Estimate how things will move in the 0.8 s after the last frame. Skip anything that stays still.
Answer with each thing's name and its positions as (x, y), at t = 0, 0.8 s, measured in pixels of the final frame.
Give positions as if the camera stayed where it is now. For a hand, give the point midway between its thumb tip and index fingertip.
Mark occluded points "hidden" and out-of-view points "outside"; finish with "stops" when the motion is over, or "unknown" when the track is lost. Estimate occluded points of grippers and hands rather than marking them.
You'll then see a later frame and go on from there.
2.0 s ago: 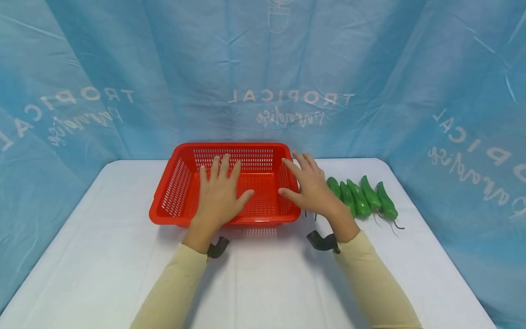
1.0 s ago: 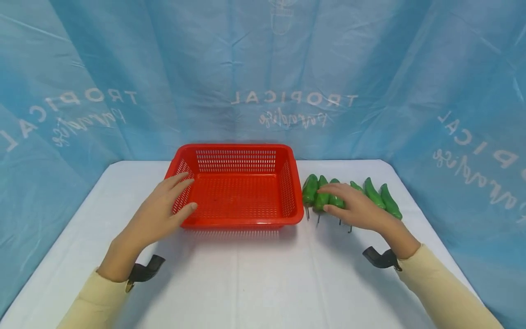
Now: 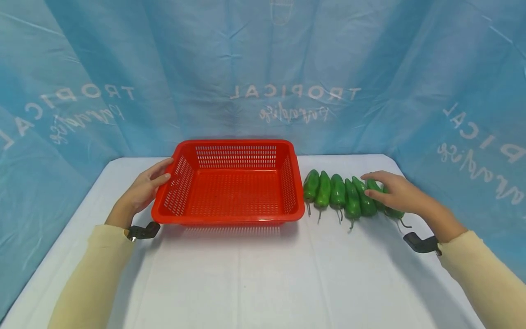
right hand: (365, 186) (385, 181)

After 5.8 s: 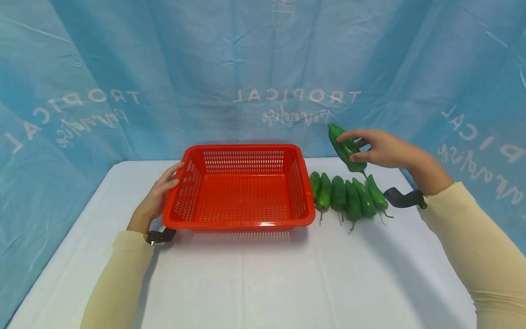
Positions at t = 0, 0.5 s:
green pepper: (346, 149) (323, 143)
right hand: (345, 151) (323, 146)

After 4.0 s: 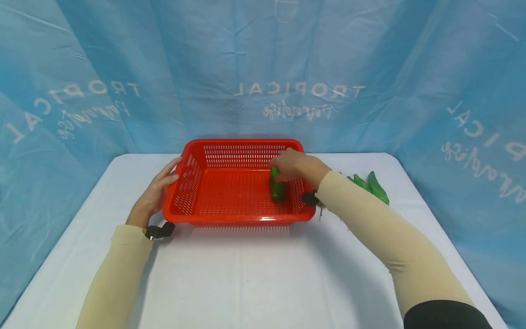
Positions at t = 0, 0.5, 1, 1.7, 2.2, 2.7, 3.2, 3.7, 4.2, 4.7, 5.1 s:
right hand: (274, 176) (280, 180) (277, 185) (281, 195) (282, 196) (280, 186) (313, 166) (357, 172) (363, 177) (325, 180) (311, 183)

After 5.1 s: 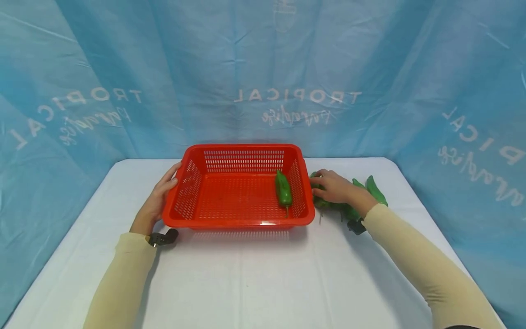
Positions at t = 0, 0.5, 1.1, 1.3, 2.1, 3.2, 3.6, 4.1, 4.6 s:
green pepper: (314, 185) (314, 185) (314, 186) (315, 186) (316, 186) (329, 172) (333, 172) (336, 174) (339, 172)
right hand: (310, 188) (309, 186) (311, 184) (312, 185) (312, 187) (326, 169) (333, 166) (336, 173) (340, 170)

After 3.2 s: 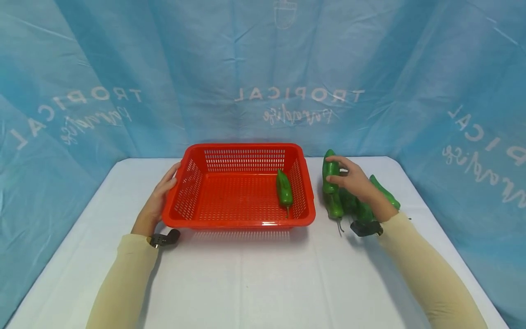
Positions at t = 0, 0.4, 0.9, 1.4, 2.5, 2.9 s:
green pepper: (330, 172) (335, 171) (338, 173) (340, 172) (295, 159) (273, 160)
right hand: (327, 169) (335, 165) (337, 173) (342, 170) (293, 161) (271, 161)

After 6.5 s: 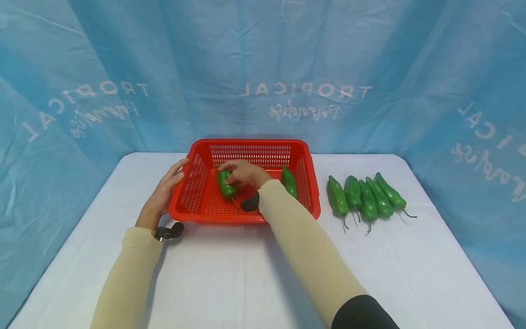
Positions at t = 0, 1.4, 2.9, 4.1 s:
green pepper: (226, 183) (225, 184) (212, 185) (212, 184)
right hand: (221, 178) (227, 176) (213, 183) (238, 159)

